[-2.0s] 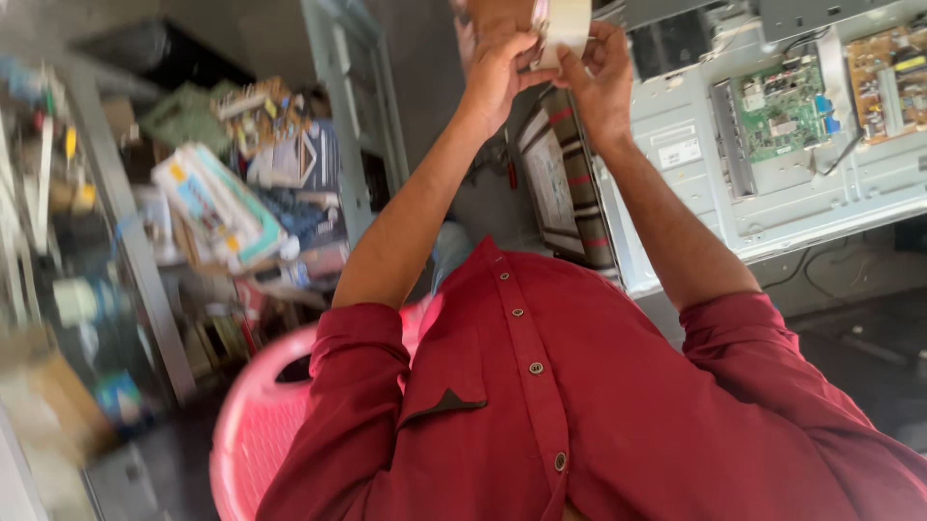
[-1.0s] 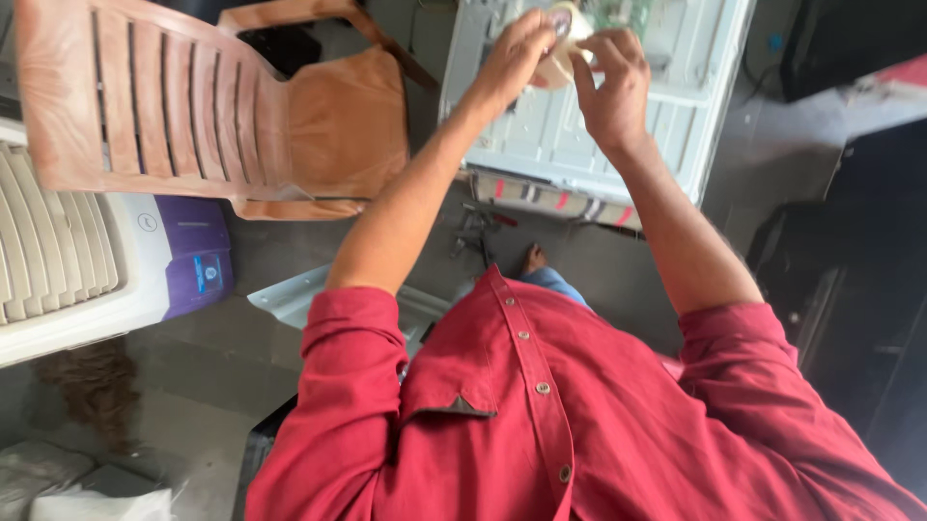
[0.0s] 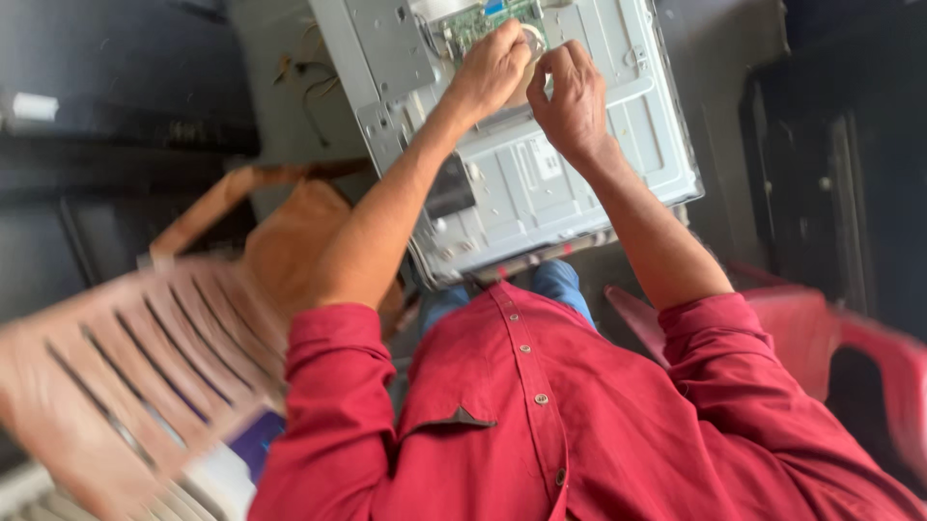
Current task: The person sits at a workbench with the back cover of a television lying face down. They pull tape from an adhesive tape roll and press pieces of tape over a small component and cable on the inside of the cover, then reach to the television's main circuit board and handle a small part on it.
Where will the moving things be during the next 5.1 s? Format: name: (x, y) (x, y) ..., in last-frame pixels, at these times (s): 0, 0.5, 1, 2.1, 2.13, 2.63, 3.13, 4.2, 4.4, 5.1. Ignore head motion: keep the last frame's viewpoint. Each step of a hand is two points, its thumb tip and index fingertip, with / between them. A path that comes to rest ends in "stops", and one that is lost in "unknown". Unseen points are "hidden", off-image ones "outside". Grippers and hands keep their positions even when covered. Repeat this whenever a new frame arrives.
roll of clear adhesive tape: (523, 61) (460, 43) (533, 82) (518, 78) (518, 75) (545, 59) (502, 64) outside (345, 11) (402, 66)
left hand: (522, 34)/(519, 43) (452, 15)/(463, 29) (515, 51)/(524, 60) (486, 64)/(488, 76) (487, 61)/(488, 72) (510, 51)/(509, 63) (483, 39)/(487, 54) outside outside (370, 37)/(378, 43)
right hand: (541, 66)/(545, 65) (483, 44)/(487, 39) (548, 104)/(559, 95) (517, 90)/(523, 79) (518, 84)/(524, 73) (548, 78)/(548, 67) (509, 72)/(508, 57) (391, 57)/(437, 44) (446, 150)/(483, 144) (469, 189)/(515, 199)

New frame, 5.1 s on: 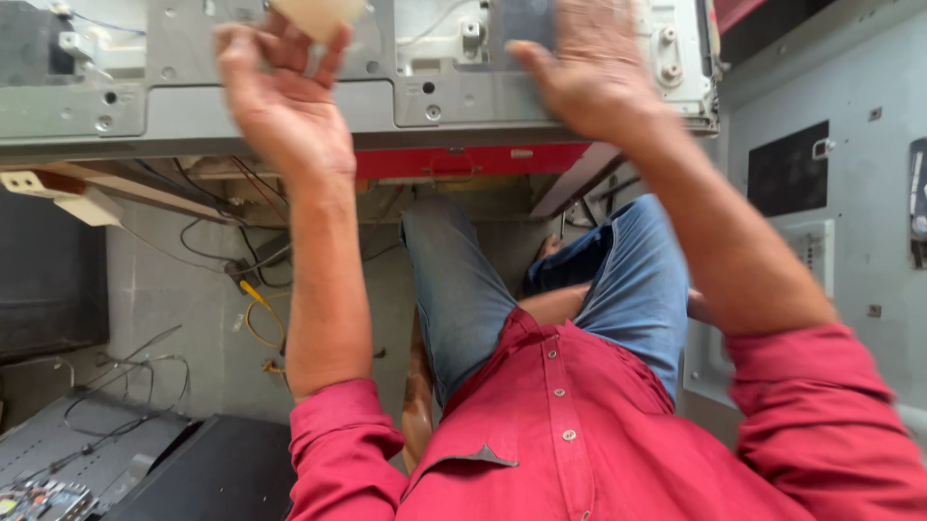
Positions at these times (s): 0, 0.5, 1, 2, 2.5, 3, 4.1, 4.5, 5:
roll of clear adhesive tape: (316, 13) outside outside outside outside outside outside outside outside
left hand: (252, 44)/(266, 39) outside outside/(507, 3) outside/(521, 6) outside/(521, 3) outside/(517, 0) outside/(499, 10) outside outside/(441, 3)
right hand: (527, 52)/outside outside outside outside outside outside outside outside outside

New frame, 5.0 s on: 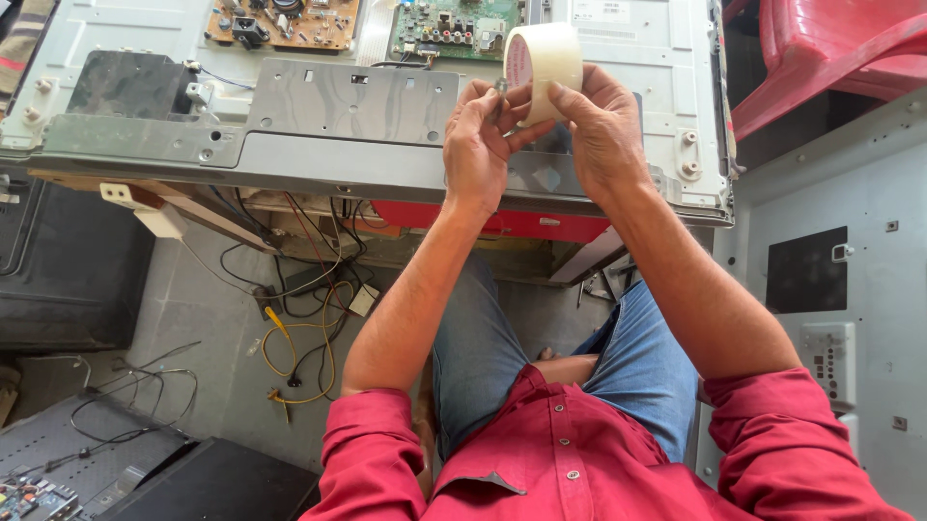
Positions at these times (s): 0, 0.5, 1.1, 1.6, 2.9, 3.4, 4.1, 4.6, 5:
roll of clear adhesive tape: (543, 74) (546, 78) (563, 80) (547, 94) (533, 93) (527, 97) (510, 96) (528, 103) (544, 95)
small razor blade: (501, 87) (505, 87) (358, 80) (394, 122) stops
left hand: (486, 96)/(496, 100) (491, 99)/(501, 101) (391, 100)/(381, 114) (532, 114)/(503, 44) (510, 123)/(509, 87) (499, 134)/(494, 96) (482, 94)/(481, 63) (532, 138)/(525, 77) (546, 132)/(533, 68)
right hand: (556, 84)/(550, 72) (555, 87)/(548, 78) (584, 86)/(565, 67) (581, 90)/(552, 79) (520, 129)/(527, 83) (511, 136)/(510, 83) (529, 110)/(515, 82) (568, 77)/(558, 64) (568, 79)/(568, 64)

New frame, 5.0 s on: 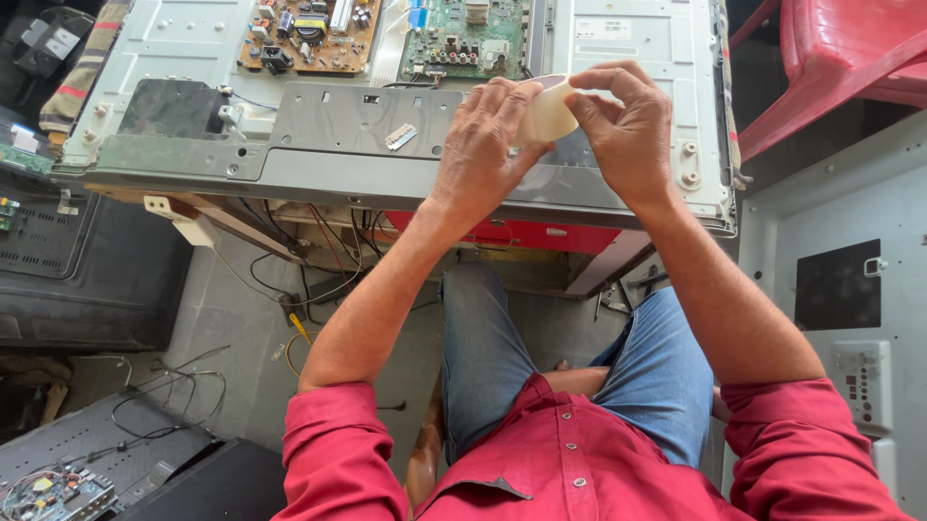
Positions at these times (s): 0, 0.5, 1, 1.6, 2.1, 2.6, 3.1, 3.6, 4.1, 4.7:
roll of clear adhesive tape: (547, 110) (555, 111) (553, 117) (543, 116) (541, 108) (533, 114) (533, 111) (536, 114) (538, 118) (539, 214)
left hand: (551, 146)/(537, 84) (564, 147)/(545, 87) (572, 146)/(561, 78) (554, 99)/(561, 85) (542, 86)/(545, 81) (542, 83)/(548, 80) (546, 111)/(554, 72) (550, 114)/(556, 79) (558, 116)/(552, 73) (552, 218)/(549, 159)
right hand: (571, 94)/(571, 81) (581, 85)/(587, 91) (580, 87)/(583, 90) (566, 85)/(571, 89) (563, 84)/(556, 77) (555, 90)/(561, 89) (566, 87)/(568, 89) (567, 93)/(567, 99) (572, 103)/(568, 107) (573, 158)/(579, 157)

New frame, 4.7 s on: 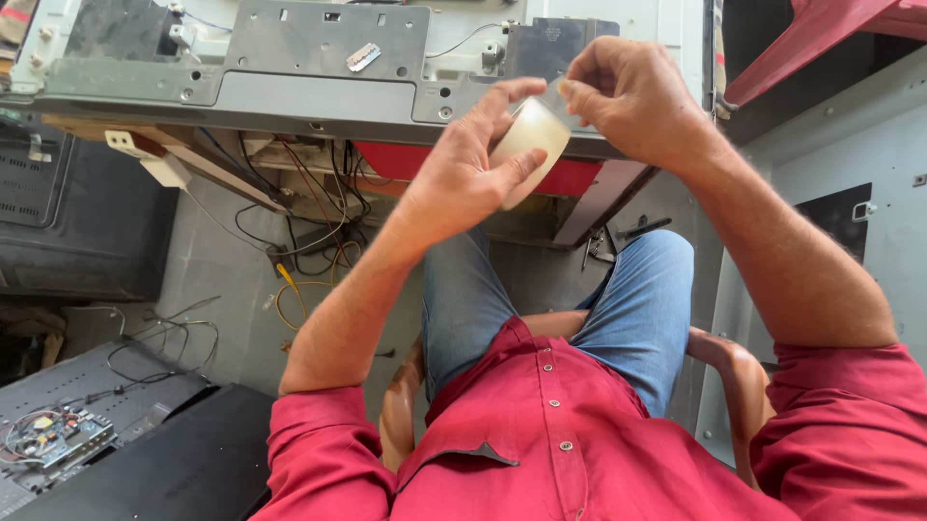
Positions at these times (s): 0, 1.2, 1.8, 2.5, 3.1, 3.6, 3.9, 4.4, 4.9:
roll of clear adhesive tape: (527, 151) (576, 214) (570, 217) (576, 218) (584, 209) (601, 202) (598, 205) (587, 209) (583, 208)
small razor blade: (364, 56) (364, 56) (364, 56) (364, 56) (364, 56) (363, 64) (435, 82) (572, 118) (567, 124)
left hand: (540, 153)/(539, 83) (572, 199)/(557, 148) (568, 205)/(557, 157) (572, 211)/(549, 160) (584, 183)/(588, 164) (603, 171)/(606, 156) (599, 163)/(607, 161) (585, 162)/(597, 165) (578, 158)/(593, 162)
right hand: (568, 85)/(575, 86) (569, 120)/(573, 104) (567, 129)/(588, 96) (582, 149)/(611, 85) (450, 49)/(468, 37) (390, 67)/(399, 57) unknown

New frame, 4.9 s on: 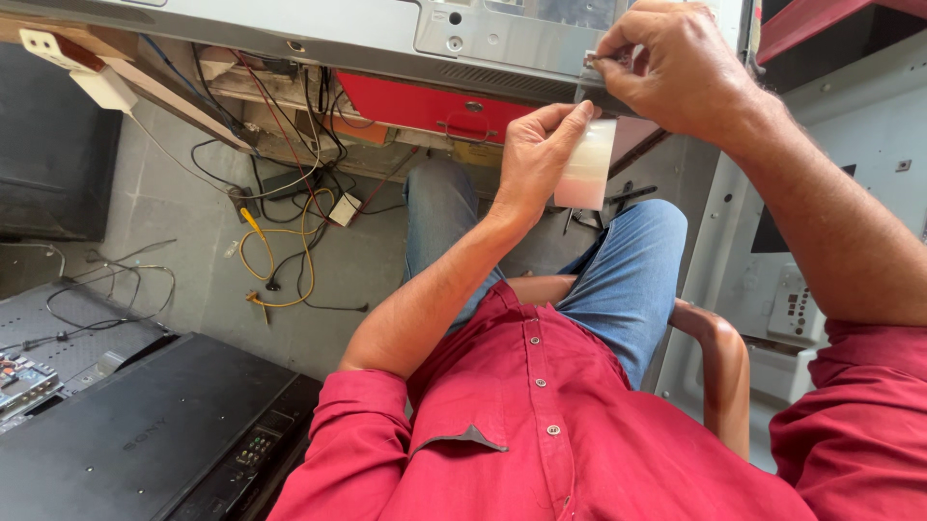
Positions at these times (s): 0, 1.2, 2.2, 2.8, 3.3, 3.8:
roll of clear adhesive tape: (585, 164) (584, 161) (578, 153) (571, 150) (566, 166) (577, 169)
small razor blade: (591, 59) (612, 71) (644, 81) (647, 80) (602, 58) (586, 67)
left hand: (586, 106)/(600, 113) (584, 102)/(600, 108) (574, 91)/(588, 106) (560, 90)/(574, 104) (565, 103)/(578, 113) (574, 106)/(589, 117)
right hand: (604, 64)/(609, 58) (622, 75)/(622, 64) (645, 84)/(643, 70) (636, 89)/(634, 74) (590, 70)/(590, 58) (579, 70)/(578, 57)

